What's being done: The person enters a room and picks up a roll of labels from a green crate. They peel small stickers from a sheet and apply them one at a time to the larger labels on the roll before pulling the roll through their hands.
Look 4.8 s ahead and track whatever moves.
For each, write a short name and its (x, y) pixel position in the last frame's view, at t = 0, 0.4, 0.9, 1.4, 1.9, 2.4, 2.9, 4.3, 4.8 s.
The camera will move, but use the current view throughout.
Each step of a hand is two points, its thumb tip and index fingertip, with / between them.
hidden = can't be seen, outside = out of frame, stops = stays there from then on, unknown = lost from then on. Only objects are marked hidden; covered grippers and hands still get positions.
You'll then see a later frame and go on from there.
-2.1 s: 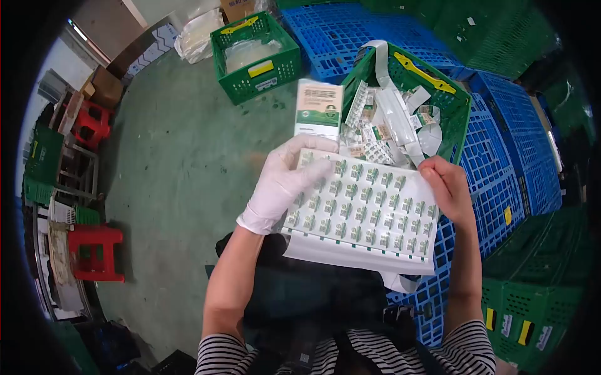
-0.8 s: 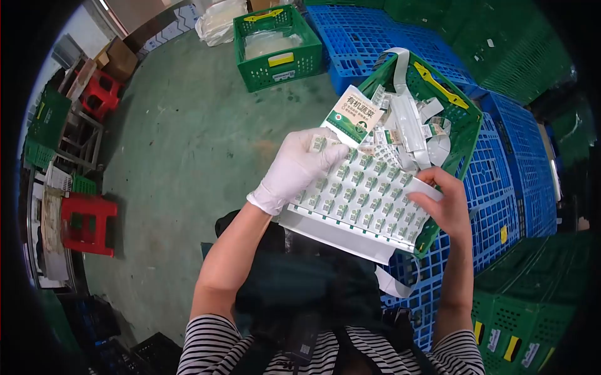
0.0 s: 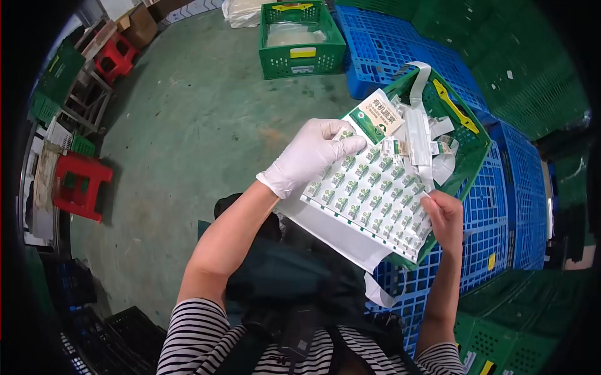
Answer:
sheet of small green stickers: (364, 199) (368, 199) (366, 200) (362, 190) (352, 184) (352, 185) (348, 186) (387, 216) (391, 223)
short strip of large vegetable labels: (374, 118) (378, 120) (374, 120) (368, 119) (363, 118) (359, 121) (354, 120) (395, 143) (398, 151)
small green sticker: hidden hidden hidden hidden hidden hidden (376, 165) (406, 155) (400, 160)
left hand: (365, 146)/(361, 150) (368, 154)/(366, 154) (363, 146)/(358, 149) (362, 147)/(360, 145) (361, 144)/(358, 144) (359, 142)/(357, 145) (354, 140)/(352, 143) (384, 184)/(378, 182) (387, 198)/(383, 193)
right hand: (423, 201)/(424, 207) (421, 202)/(423, 208) (417, 203)/(419, 209) (392, 185)/(402, 162) (382, 177)/(392, 157) (379, 177)/(388, 156) (376, 174)/(381, 162) (415, 159)/(408, 160) (399, 164)/(402, 170)

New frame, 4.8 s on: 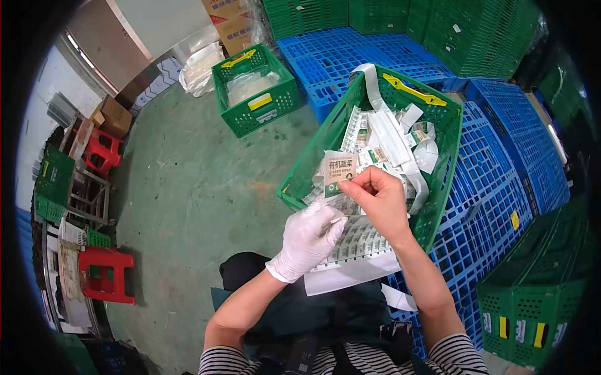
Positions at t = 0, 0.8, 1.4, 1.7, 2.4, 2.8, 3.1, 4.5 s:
sheet of small green stickers: (357, 244) (359, 269) (349, 263) (351, 262) (352, 270) (350, 268) (353, 263) (368, 288)
short strip of large vegetable labels: (340, 175) (345, 188) (329, 190) (331, 190) (334, 203) (331, 201) (333, 207) (338, 211)
left hand: (344, 222)/(339, 219) (350, 243)/(347, 246) (343, 238)/(339, 238) (344, 240)/(340, 239) (342, 241)/(337, 242) (340, 238)/(334, 243) (341, 238)/(337, 241) (318, 239)/(323, 241)
right hand: (344, 187)/(352, 190) (373, 155)/(368, 160) (349, 216)/(354, 196) (352, 208)/(364, 192) (379, 203)/(366, 191) (363, 219)/(358, 198) (360, 220)/(364, 189) (402, 244)/(380, 216)

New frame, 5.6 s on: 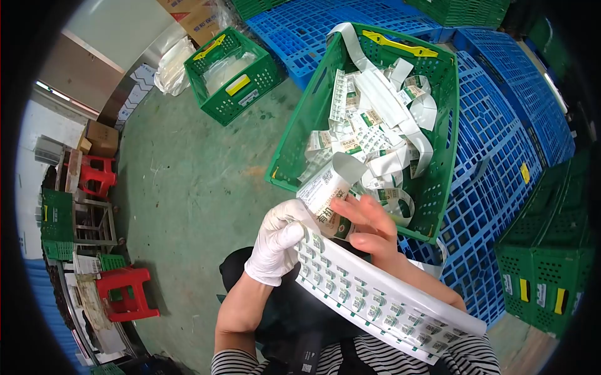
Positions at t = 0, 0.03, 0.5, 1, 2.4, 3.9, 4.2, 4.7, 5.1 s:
sheet of small green stickers: (377, 298) (377, 298) (381, 296) (381, 271) (350, 226) (345, 232) (339, 237) stops
short strip of large vegetable labels: (329, 190) (328, 190) (332, 187) (336, 204) (305, 179) (303, 182) hidden hidden hidden
left hand: (297, 230)/(307, 227) (297, 230)/(307, 227) (302, 227)/(313, 227) (309, 226)/(315, 227) (315, 198)/(319, 199) (321, 200)/(321, 203) (322, 198)/(322, 205) (316, 194)/(320, 204) (311, 192)/(316, 200)
right hand: (342, 254)/(347, 239) (342, 254)/(348, 240) (347, 259)/(360, 237) (371, 215)/(390, 190) (367, 202)/(378, 199) (357, 208)/(364, 199) (344, 203)/(345, 187) (340, 200)/(342, 196) (340, 213)/(343, 211)

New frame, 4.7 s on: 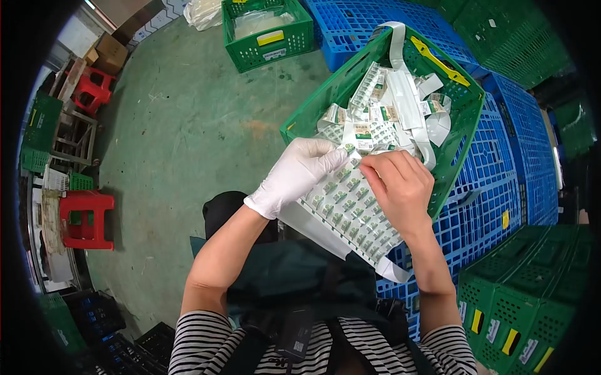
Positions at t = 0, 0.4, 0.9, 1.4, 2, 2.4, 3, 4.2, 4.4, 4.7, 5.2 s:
sheet of small green stickers: (349, 206) (347, 205) (355, 203) (363, 171) (371, 127) (368, 124) (371, 136) stops
short strip of large vegetable labels: hidden hidden hidden (306, 116) (272, 102) (275, 103) (312, 116) (338, 156) (338, 161) (346, 155) (333, 147)
small green sticker: hidden hidden (420, 126) (429, 107) (407, 98) (399, 96) (349, 70) (373, 103) (400, 91) (398, 81) (363, 172)
small green sticker: hidden hidden (396, 152) (408, 120) hidden hidden hidden (352, 149) (353, 154) (353, 140) (322, 116)
left hand: (344, 156)/(341, 167) (339, 153)/(338, 162) (340, 152)/(342, 158) (295, 104)/(311, 120) (240, 91)/(256, 92) (247, 93)/(263, 93) (271, 89)/(295, 85) (341, 148)/(345, 137) (345, 155)/(345, 141) (355, 166)/(364, 157) (327, 142)/(334, 143)
right hand: (367, 169)/(372, 165) (367, 181)/(373, 178) (397, 188)/(422, 135) (403, 162)/(432, 117) (397, 117)/(421, 92) (389, 113)/(410, 89) (355, 128)/(401, 60) (356, 161)/(385, 110) (366, 150)/(404, 102) (367, 141)/(399, 95) (369, 182)/(373, 175)

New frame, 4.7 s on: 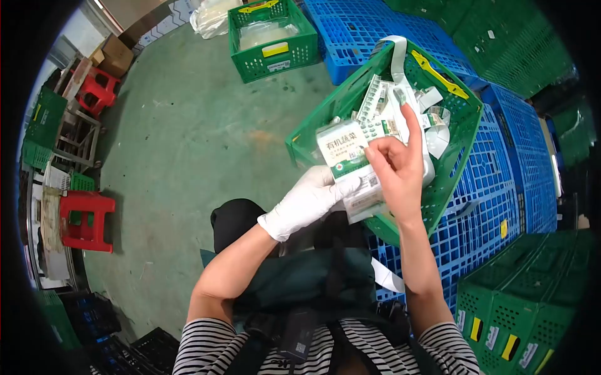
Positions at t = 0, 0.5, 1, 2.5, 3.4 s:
short strip of large vegetable labels: (350, 167) (338, 159) (341, 160) (181, 150) hidden
long white-backed label strip: (387, 276) (387, 276) (387, 276) (331, 243) hidden
small green sticker: (400, 97) (366, 183) hidden hidden hidden
small green sticker: (357, 153) (327, 129) hidden hidden hidden
left hand: (359, 177)/(366, 169) (332, 154)/(338, 155) (353, 186)/(348, 150) (177, 174)/(181, 165) unknown
right hand: (370, 153)/(401, 110) (371, 192)/(375, 186) (362, 188)/(375, 185) (337, 246)/(342, 237) unknown

